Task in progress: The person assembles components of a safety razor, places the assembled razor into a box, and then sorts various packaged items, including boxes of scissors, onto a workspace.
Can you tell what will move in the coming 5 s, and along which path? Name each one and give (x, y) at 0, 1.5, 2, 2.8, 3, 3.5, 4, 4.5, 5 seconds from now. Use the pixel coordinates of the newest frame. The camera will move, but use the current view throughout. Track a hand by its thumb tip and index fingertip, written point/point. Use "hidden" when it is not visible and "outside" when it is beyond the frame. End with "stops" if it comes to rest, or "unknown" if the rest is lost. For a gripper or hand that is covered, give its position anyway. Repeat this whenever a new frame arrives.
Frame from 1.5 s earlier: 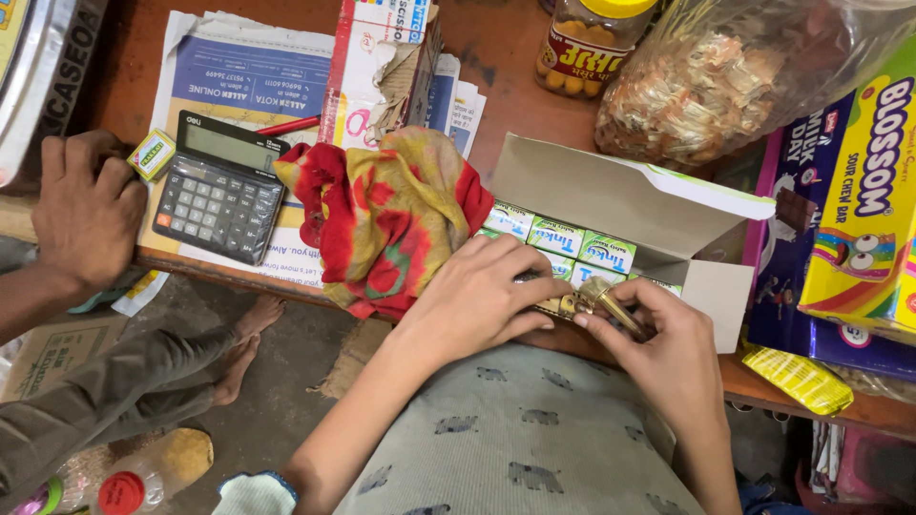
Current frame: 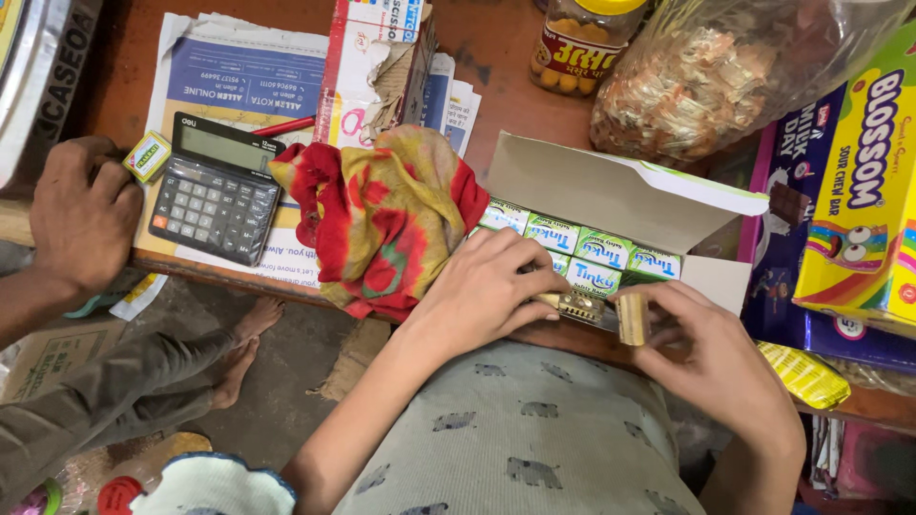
brass razor cap: (631, 318) (610, 309) (612, 311) (610, 318) (607, 322) (611, 311) (609, 308) (605, 306) (603, 313)
silver razor cap: hidden hidden hidden (533, 289) (532, 289) (527, 276) (514, 289) (520, 292) (524, 295)
left hand: (553, 316)/(558, 289) (539, 308)/(552, 282) (541, 310)/(548, 284) (516, 307)/(535, 274) (517, 304)/(536, 276) (514, 294)/(531, 263) (511, 306)/(535, 261) (542, 329)/(540, 274) (542, 313)/(530, 276)
right hand: (636, 349)/(629, 296) (603, 326)/(623, 292) (609, 326)/(628, 298) (602, 336)/(623, 296) (604, 339)/(623, 295) (612, 324)/(631, 292) (615, 323)/(628, 298) (609, 328)/(628, 300) (611, 331)/(621, 302)

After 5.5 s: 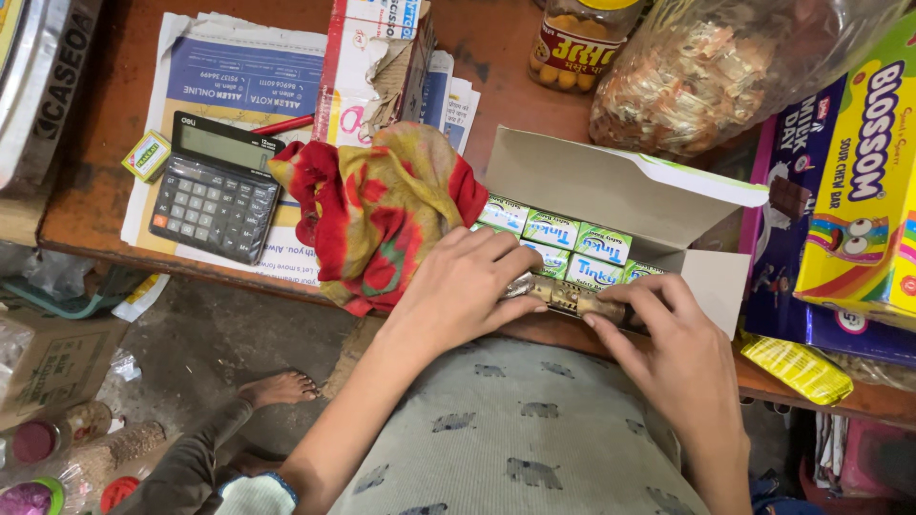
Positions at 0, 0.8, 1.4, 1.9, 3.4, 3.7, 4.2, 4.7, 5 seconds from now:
Tinku safety razor box: (587, 246) (587, 246) (587, 246) (587, 246) (587, 246) (587, 246) (575, 253) (559, 260) (565, 271)
red and yellow cloth: (381, 215) (381, 215) (381, 215) (381, 215) (381, 215) (381, 215) (385, 233) (344, 232) (347, 245)
perforated brass razor plate: (564, 296) (565, 295) (563, 296) (576, 300) (611, 312) (619, 312) (619, 312) hidden hidden
silver razor cap: (518, 286) (527, 283) (523, 283) (514, 276) (573, 303) (580, 325) stops
left hand: (538, 306)/(531, 265) (522, 298)/(523, 270) (520, 302)/(524, 263) (507, 306)/(521, 258) (544, 312)/(548, 281) (550, 323)/(550, 270) (378, 202)/(379, 171) (431, 240)/(406, 199) (461, 277)/(440, 241)
right hand: (592, 321)/(609, 296) (591, 319)/(595, 289) (587, 322)/(597, 288) (637, 322)/(656, 295) (630, 332)/(637, 306) (671, 349)/(682, 343) (649, 339)/(702, 307) (635, 293)/(653, 266) (634, 286)/(774, 259)

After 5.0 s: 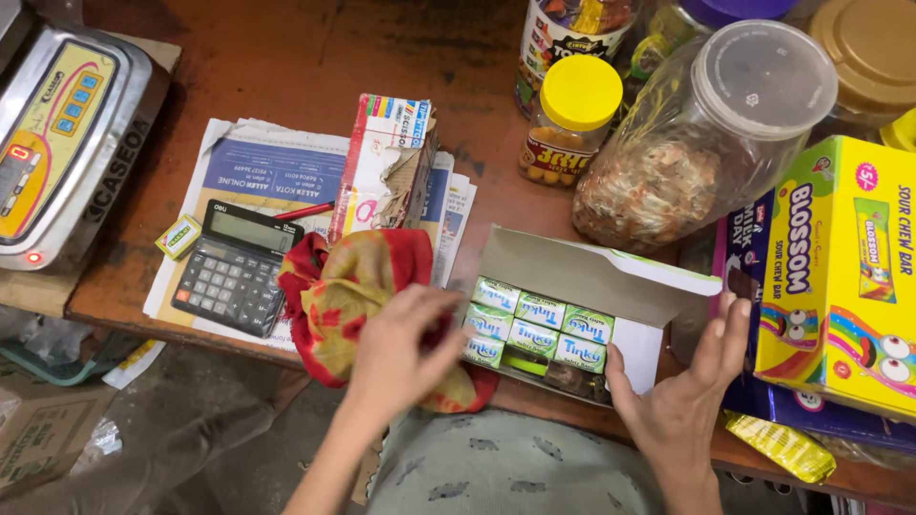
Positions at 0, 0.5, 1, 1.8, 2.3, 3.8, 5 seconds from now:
left hand: (460, 331)/(442, 299) (472, 324)/(438, 290) (519, 273)/(504, 178) (502, 353)/(530, 325) (502, 341)/(534, 314) (523, 366)/(534, 348) (526, 365)/(533, 343)
right hand: (614, 342)/(721, 319) (621, 360)/(646, 335) (593, 401)/(598, 378) (577, 379)/(580, 343) (549, 374)/(548, 337) (562, 381)/(573, 365) (603, 391)/(631, 352)

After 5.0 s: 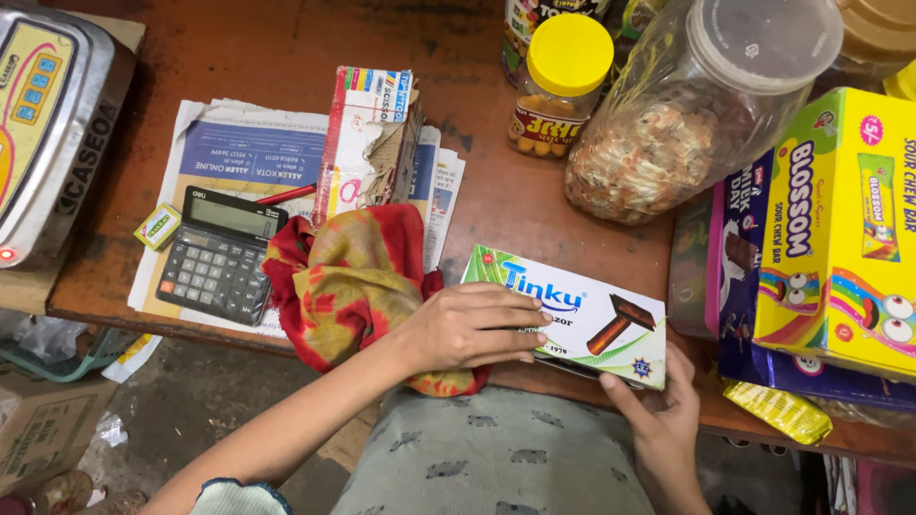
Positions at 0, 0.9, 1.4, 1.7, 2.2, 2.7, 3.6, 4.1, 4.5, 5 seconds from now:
left hand: (530, 360)/(537, 337) (529, 356)/(548, 339) (515, 365)/(536, 329) (478, 345)/(497, 302) (482, 344)/(495, 304) (473, 331)/(503, 316) (469, 336)/(503, 318) (479, 336)/(496, 313) (479, 331)/(477, 305) (461, 329)/(474, 309)
right hand: (610, 381)/(638, 340) (587, 380)/(592, 356) (583, 380)/(590, 356) (586, 379)/(589, 356) (586, 377)/(588, 354) (589, 378)/(595, 354) (554, 365)/(556, 342) (544, 353)/(555, 346) (519, 360)/(521, 341) (500, 358)/(479, 331)

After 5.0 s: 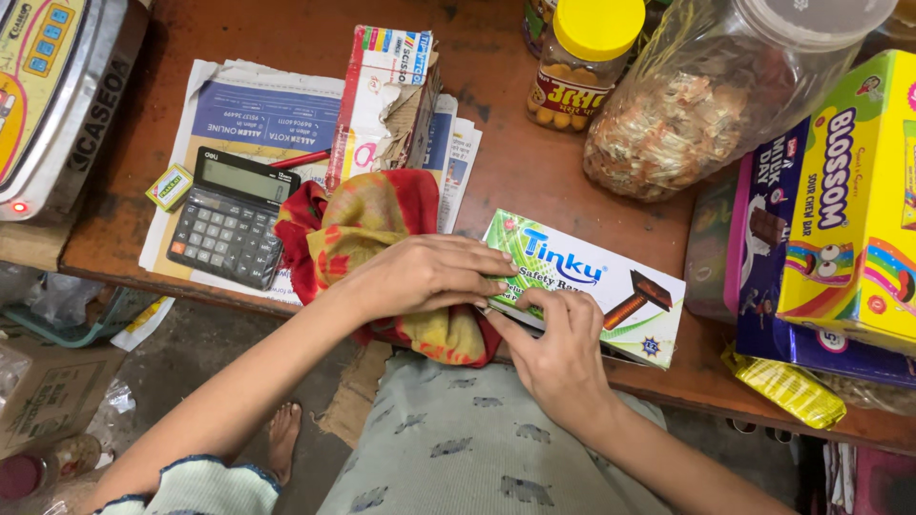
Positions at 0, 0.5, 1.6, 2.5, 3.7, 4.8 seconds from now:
left hand: (475, 307)/(489, 287) (477, 316)/(485, 302) (538, 328)/(561, 309) (528, 303)/(560, 293) (524, 304)/(566, 286) (554, 309)/(581, 290)
right hand: (513, 339)/(493, 310) (506, 350)/(504, 330) (567, 340)/(578, 325) (568, 323)/(578, 315) (576, 343)/(573, 325) (577, 336)/(585, 323)

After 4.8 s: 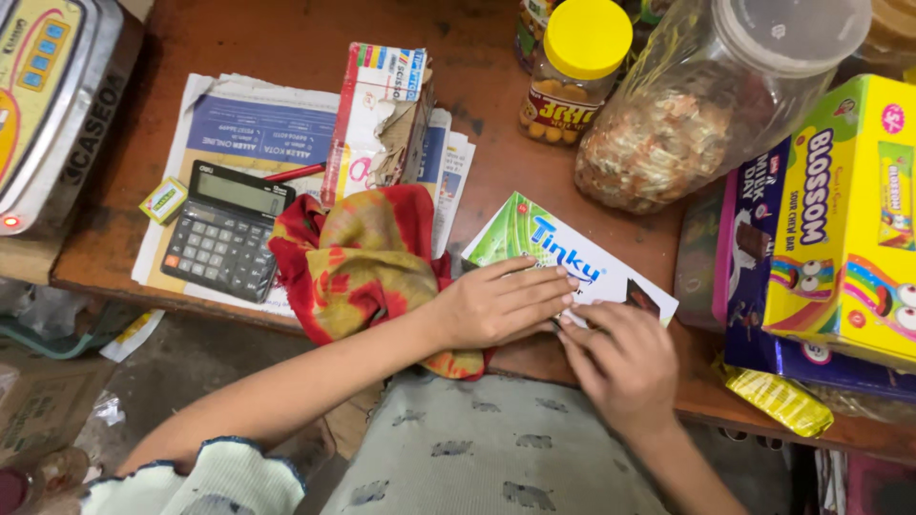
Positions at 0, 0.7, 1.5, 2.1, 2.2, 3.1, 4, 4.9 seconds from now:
Tinku safety razor box: (568, 276) (569, 279) (568, 301) stops
red and yellow cloth: (365, 270) (365, 270) (389, 314) (420, 333) stops
torn scissors box: (379, 120) (379, 120) (379, 120) (438, 201) (439, 201) (337, 163) (293, 147) (276, 126)
left hand: (541, 311)/(566, 291) (538, 335)/(579, 266) (435, 327)/(404, 270) (418, 312)/(414, 310) (391, 277)/(393, 272) (370, 220)/(371, 193) (337, 232)/(348, 177) (331, 236)/(337, 194)
right hand: (564, 337)/(571, 324) (531, 349)/(606, 251) (480, 274)/(491, 215) (442, 219)/(525, 168) (452, 219)/(528, 171) (421, 191)/(478, 147) (428, 190)/(446, 149) (453, 139)/(425, 159)

